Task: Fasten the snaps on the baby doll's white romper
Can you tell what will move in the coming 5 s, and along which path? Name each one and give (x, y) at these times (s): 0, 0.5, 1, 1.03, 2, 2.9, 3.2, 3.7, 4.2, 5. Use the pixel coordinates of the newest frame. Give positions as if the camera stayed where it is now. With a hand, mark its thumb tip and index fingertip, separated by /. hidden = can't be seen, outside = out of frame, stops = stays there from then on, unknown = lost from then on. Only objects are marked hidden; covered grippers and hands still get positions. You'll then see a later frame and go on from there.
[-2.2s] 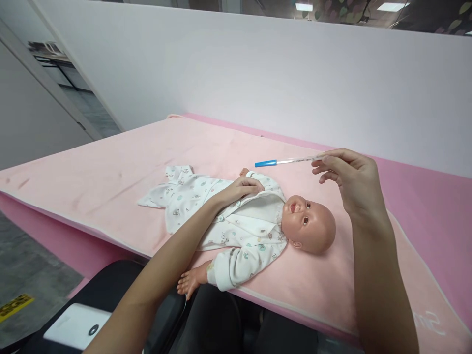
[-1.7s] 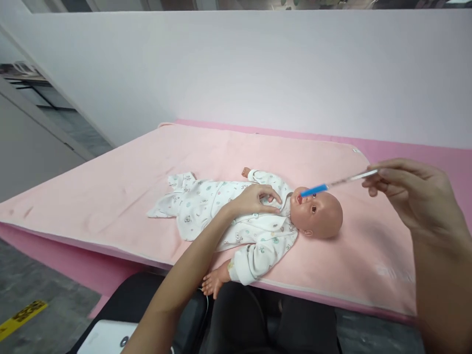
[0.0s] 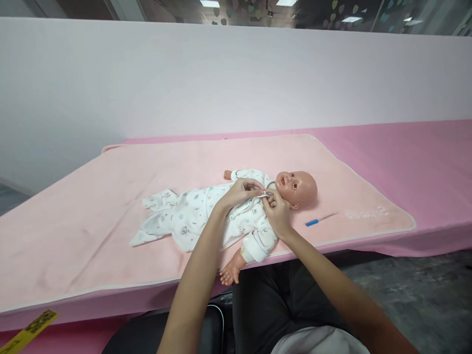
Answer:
baby doll in white romper: (232, 211) (230, 210) (233, 212) (233, 212) (236, 216) (232, 210) (235, 211) (243, 211) (242, 213) (239, 214)
left hand: (265, 194)/(265, 192) (262, 192)/(265, 192) (264, 194)/(261, 195) (264, 195)/(261, 196) (244, 203)/(244, 194) (245, 210)/(244, 207) (244, 208)/(243, 206) (245, 208)/(245, 202) (245, 211)/(245, 205) (239, 212)/(244, 210)
right hand: (265, 198)/(263, 194) (267, 196)/(262, 194) (268, 196)/(266, 195) (268, 196)/(267, 195) (247, 202)/(240, 200) (249, 204)/(244, 204) (250, 204)/(246, 202) (252, 201)/(248, 199) (251, 202)/(248, 204) (250, 201)/(248, 203)

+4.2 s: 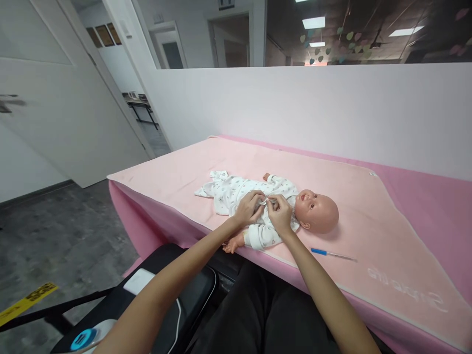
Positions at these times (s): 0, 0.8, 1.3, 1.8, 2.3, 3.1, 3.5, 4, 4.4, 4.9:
left hand: (263, 206)/(265, 202) (259, 205)/(262, 205) (263, 201)/(266, 201) (265, 202)/(265, 200) (255, 202)/(258, 199) (245, 196)/(251, 198) (250, 200)/(253, 199) (251, 202)/(251, 201) (249, 203)/(250, 195) (244, 202)/(246, 197)
right hand: (270, 200)/(267, 201) (270, 199)/(268, 201) (271, 199)/(267, 200) (272, 199)/(267, 199) (273, 199)/(267, 199) (252, 200)/(252, 201) (255, 197)/(252, 198) stops

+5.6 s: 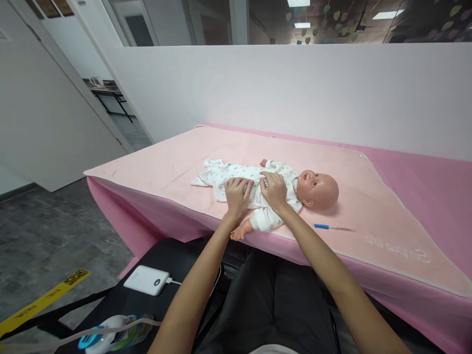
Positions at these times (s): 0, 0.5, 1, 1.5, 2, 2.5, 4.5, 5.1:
clear pen with blue cap: (334, 228) (334, 228) (334, 228) (334, 228) (333, 228) (330, 222) (276, 188) (320, 223)
left hand: (253, 182)/(253, 185) (257, 185)/(257, 183) (244, 182)/(248, 183) (244, 181)/(246, 179) (244, 182)/(247, 181) stops
right hand: (262, 178)/(259, 175) (264, 178)/(262, 168) (268, 183)/(262, 180) (358, 242)/(354, 229) (351, 235)/(346, 233) (347, 224)/(343, 226) (279, 152)/(276, 172) (320, 216)/(330, 224)

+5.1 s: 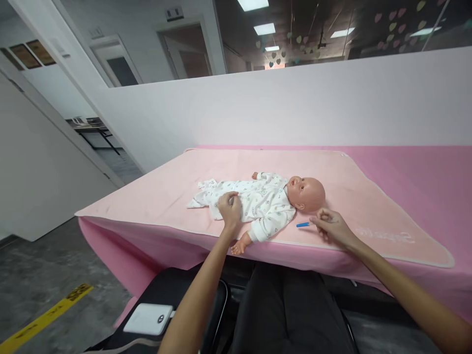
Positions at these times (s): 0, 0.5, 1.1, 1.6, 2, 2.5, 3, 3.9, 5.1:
clear pen with blue cap: (313, 223) (321, 222) stops
left hand: (234, 198)/(238, 196) (280, 192)/(286, 189) (270, 195)/(274, 196) (268, 189)/(269, 192) (271, 191)/(271, 188) (270, 191)/(269, 187) (259, 197)/(262, 194) stops
right hand: (311, 218)/(322, 223) (329, 223)/(326, 226) (272, 196)/(259, 187) (275, 192)/(266, 182) (276, 191)/(268, 180) (275, 191)/(268, 181) (273, 198)/(261, 191) (263, 195)/(260, 196) (262, 194)/(260, 196)

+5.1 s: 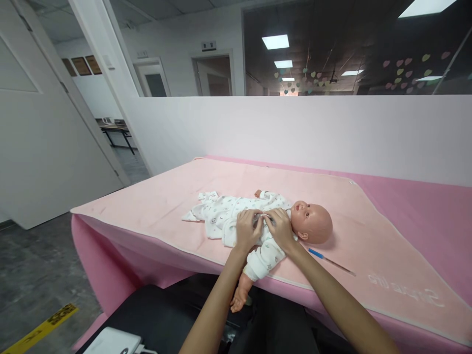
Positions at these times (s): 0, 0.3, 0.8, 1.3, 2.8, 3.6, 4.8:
left hand: (261, 217)/(263, 216) (260, 217)/(262, 217) (251, 218)/(252, 217) (249, 217)/(252, 217) (248, 217)/(251, 217) (277, 218)/(276, 217) (266, 198)/(268, 191)
right hand: (265, 216)/(263, 218) (265, 217)/(263, 219) (267, 217)/(263, 219) (256, 218)/(251, 219) (256, 217)/(253, 220) (349, 275)/(344, 271) (272, 190)/(274, 188)

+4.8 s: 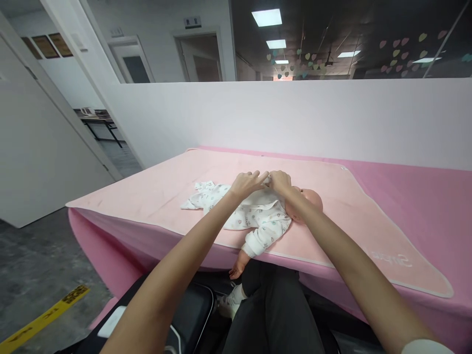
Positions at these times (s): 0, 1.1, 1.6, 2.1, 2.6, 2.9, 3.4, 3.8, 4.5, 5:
left hand: (260, 185)/(263, 178) (271, 185)/(267, 182) (271, 184)/(261, 188) (270, 185)/(255, 187) stops
right hand: (266, 177)/(268, 175) (310, 185)/(304, 192) (311, 185)/(304, 191) (317, 183)/(311, 183) (311, 186)/(306, 189) (322, 182)/(314, 181) (310, 186)/(304, 189) (322, 182)/(313, 181) stops

